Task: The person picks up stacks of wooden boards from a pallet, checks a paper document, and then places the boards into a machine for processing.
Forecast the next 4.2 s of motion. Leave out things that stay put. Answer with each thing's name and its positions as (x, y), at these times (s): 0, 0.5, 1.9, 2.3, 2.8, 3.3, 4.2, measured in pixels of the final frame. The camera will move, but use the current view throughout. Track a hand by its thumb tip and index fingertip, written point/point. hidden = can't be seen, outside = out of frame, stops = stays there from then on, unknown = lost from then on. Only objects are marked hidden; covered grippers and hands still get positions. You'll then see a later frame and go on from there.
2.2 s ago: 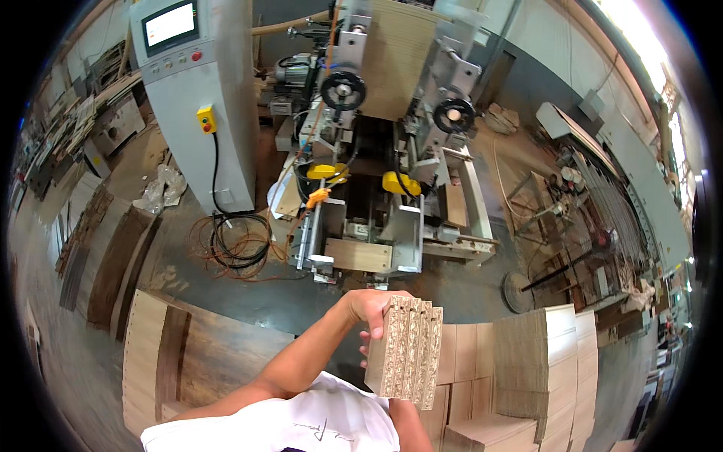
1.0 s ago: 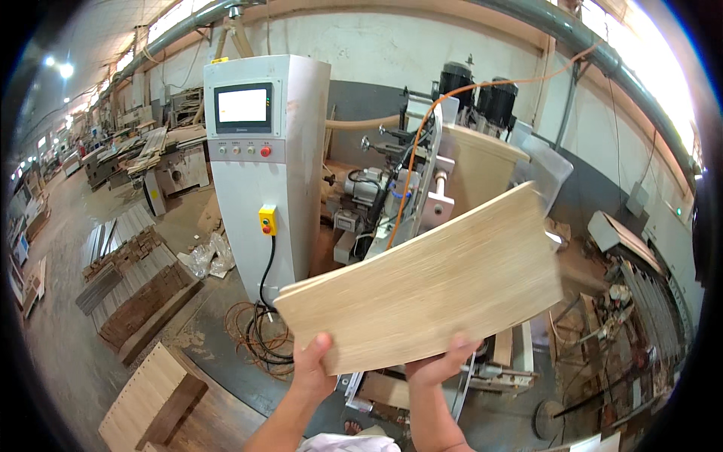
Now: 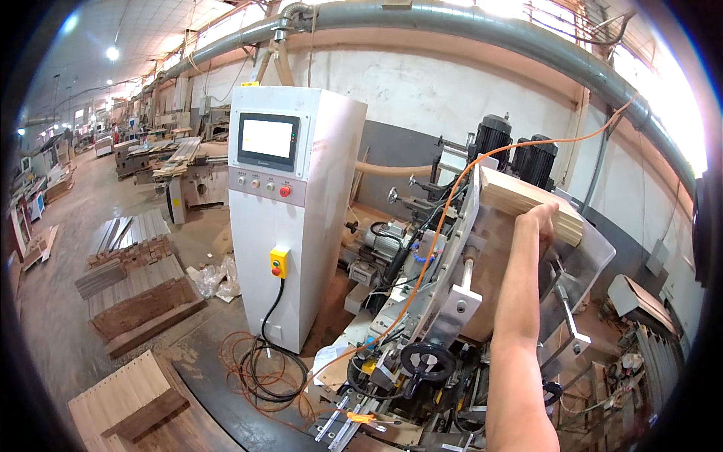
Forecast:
right hand: (557, 202)/(548, 239) (546, 201)/(564, 205) unknown

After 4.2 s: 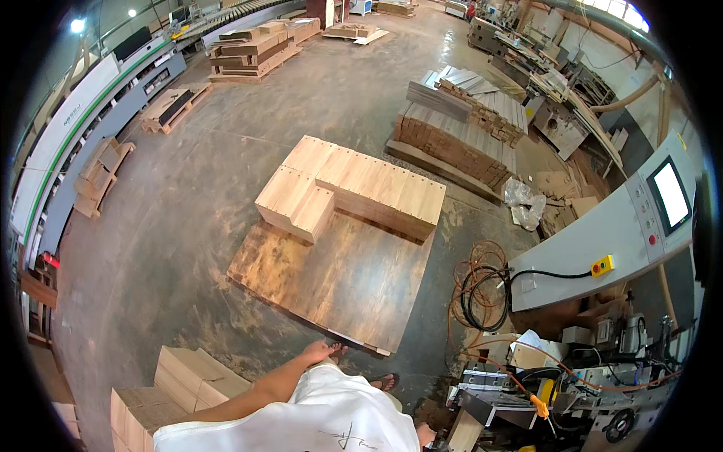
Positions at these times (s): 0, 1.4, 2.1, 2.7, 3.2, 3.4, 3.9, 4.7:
left hand: (334, 352)/(328, 354) (323, 336)/(319, 338) (337, 329)/(335, 332) (336, 337)/(332, 339) (340, 329)/(339, 330) (337, 332)/(335, 332) (334, 334)/(327, 339) (337, 339)/(334, 339)
right hand: (418, 425)/(419, 429) (397, 423)/(395, 421) (384, 435)/(382, 432) (381, 436)/(380, 433) (375, 437)/(374, 433) (375, 437)/(374, 433) (381, 430)/(379, 429) (424, 437)/(414, 434)

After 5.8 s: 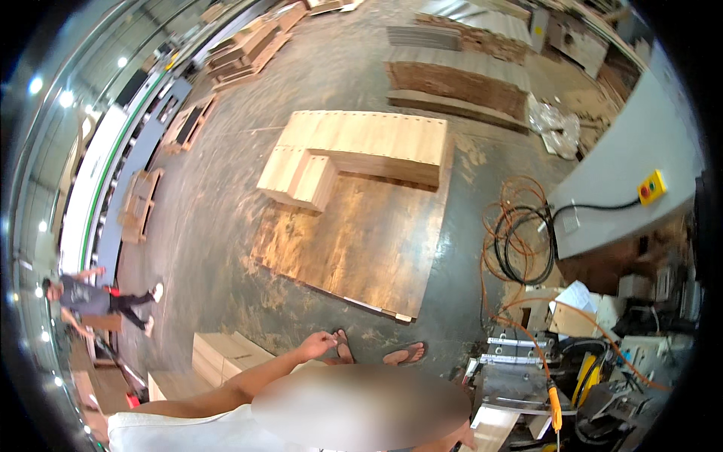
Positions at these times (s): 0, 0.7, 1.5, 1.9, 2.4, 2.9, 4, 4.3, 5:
stack of drilled wooden boards: (493, 429) (389, 373) (274, 281) (261, 318) (256, 331) (306, 329) (295, 328) (295, 327) (281, 284)
left hand: (335, 341)/(333, 342) (296, 344)/(297, 348) (267, 339)/(275, 342) (239, 330)/(257, 334) (265, 335)/(271, 336) (295, 323)/(303, 331) (295, 325)/(305, 330) (294, 326)/(302, 333) (280, 308)/(269, 294)
right hand: (472, 420)/(458, 410) (382, 337)/(381, 332) (300, 278)/(308, 279) (277, 296)/(288, 301) (265, 316)/(274, 321) (325, 317)/(339, 315) (304, 322)/(307, 330) (307, 325)/(311, 333) (307, 286)/(292, 291)

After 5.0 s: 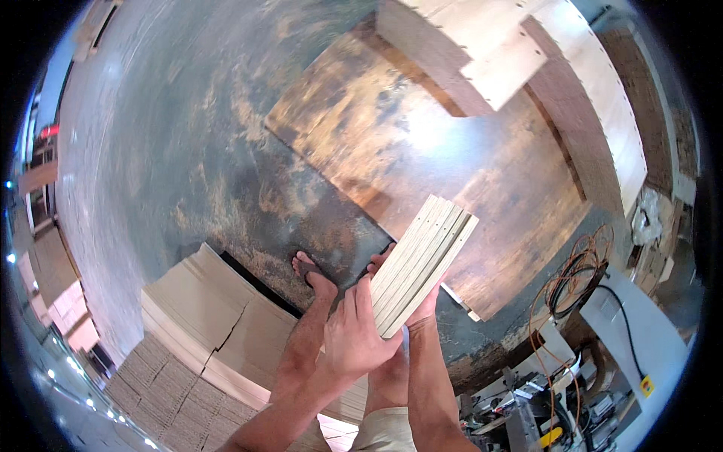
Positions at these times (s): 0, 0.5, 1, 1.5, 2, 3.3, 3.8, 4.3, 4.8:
stack of drilled wooden boards: (420, 266) (511, 244) (510, 129) (506, 73) (515, 63) (513, 58) stops
left hand: (397, 328)/(365, 277) (488, 306)/(477, 237) (466, 140)/(431, 143) (463, 87)/(447, 104) (469, 67)/(461, 92) (431, 188)/(408, 178) (445, 123)/(442, 112) outside outside
right hand: (452, 265)/(394, 246) (512, 262)/(474, 230) (531, 131)/(505, 139) (533, 73)/(515, 91) (553, 68)/(528, 73) (464, 230)/(444, 230) (398, 325)/(389, 324) (514, 109)/(507, 120) (503, 93)/(503, 101)

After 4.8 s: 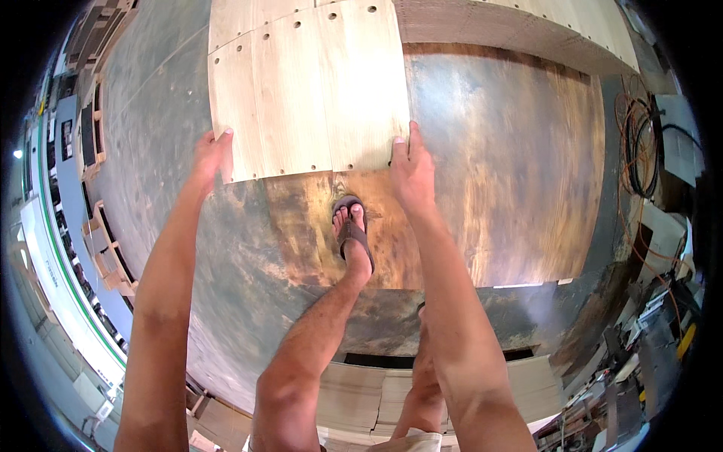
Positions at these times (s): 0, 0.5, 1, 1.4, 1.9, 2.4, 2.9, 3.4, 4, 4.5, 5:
left hand: (230, 131)/(226, 133) (255, 116)/(235, 102) (383, 241)/(382, 231) (343, 221)/(341, 215) (224, 150)/(236, 140) (225, 147)/(246, 132) (288, 198)/(289, 199) (352, 260)/(352, 254) stops
right hand: (399, 139)/(414, 128) (461, 191)/(463, 180) (429, 209)/(425, 200) (423, 171)/(428, 148) (413, 171)/(425, 143) (409, 172)/(415, 139) (380, 188)/(385, 166) (366, 175)/(376, 150) (363, 177)/(372, 151) stops

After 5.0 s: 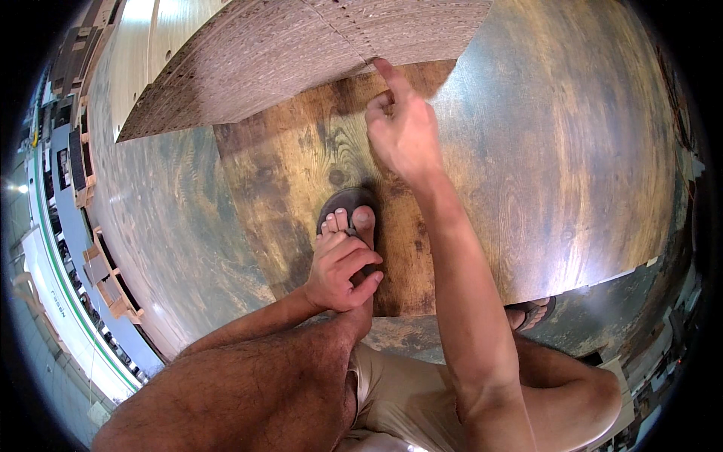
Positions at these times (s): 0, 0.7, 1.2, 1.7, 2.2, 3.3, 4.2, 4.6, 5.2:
right hand: (381, 112)/(387, 71) (386, 111)/(383, 65) (389, 108)/(382, 61) (388, 105)/(380, 62) (386, 104)/(377, 58) (389, 98)/(375, 41) (386, 107)/(374, 52) (384, 110)/(370, 48) (385, 102)/(364, 31)

